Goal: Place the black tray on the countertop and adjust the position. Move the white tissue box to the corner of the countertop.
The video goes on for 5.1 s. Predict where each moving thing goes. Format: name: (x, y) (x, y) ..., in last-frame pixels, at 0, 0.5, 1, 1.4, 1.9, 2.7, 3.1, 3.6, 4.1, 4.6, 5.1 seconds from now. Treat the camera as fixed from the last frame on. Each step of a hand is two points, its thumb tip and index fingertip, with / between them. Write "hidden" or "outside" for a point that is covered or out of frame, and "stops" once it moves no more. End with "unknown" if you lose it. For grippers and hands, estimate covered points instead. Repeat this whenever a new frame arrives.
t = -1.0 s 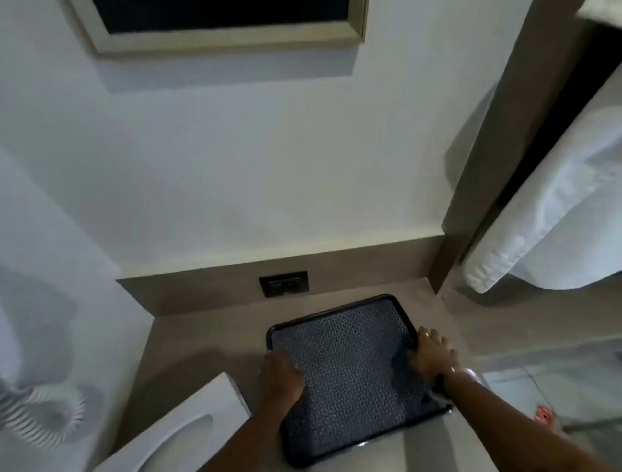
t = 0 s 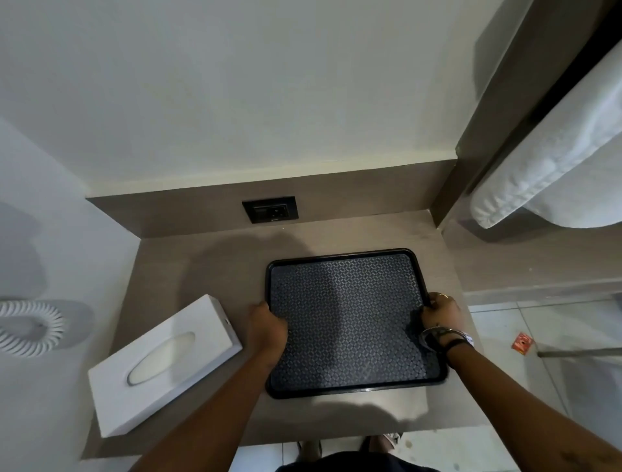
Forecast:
black tray: (350, 322) (349, 319) (347, 312) (344, 282) (343, 269) (348, 271) stops
white tissue box: (162, 362) (162, 362) (162, 362) (162, 362) (162, 362) (165, 354) (169, 356) (160, 348) (146, 288) (143, 289) (144, 283)
left hand: (272, 320)/(278, 325) (318, 342)/(293, 313) (347, 402)/(324, 359) (340, 360)/(320, 326) (340, 345)/(317, 309) (210, 364)/(175, 306) (194, 389)/(167, 313) (191, 364)/(152, 305) (182, 286)/(124, 261) (186, 289)/(140, 267) (183, 325)/(159, 293)
right hand: (428, 313)/(421, 309) (383, 356)/(397, 324) (357, 389)/(374, 350) (349, 352)/(367, 317) (346, 337)/(363, 303) (271, 417)/(260, 368) (254, 413)/(249, 364) stops

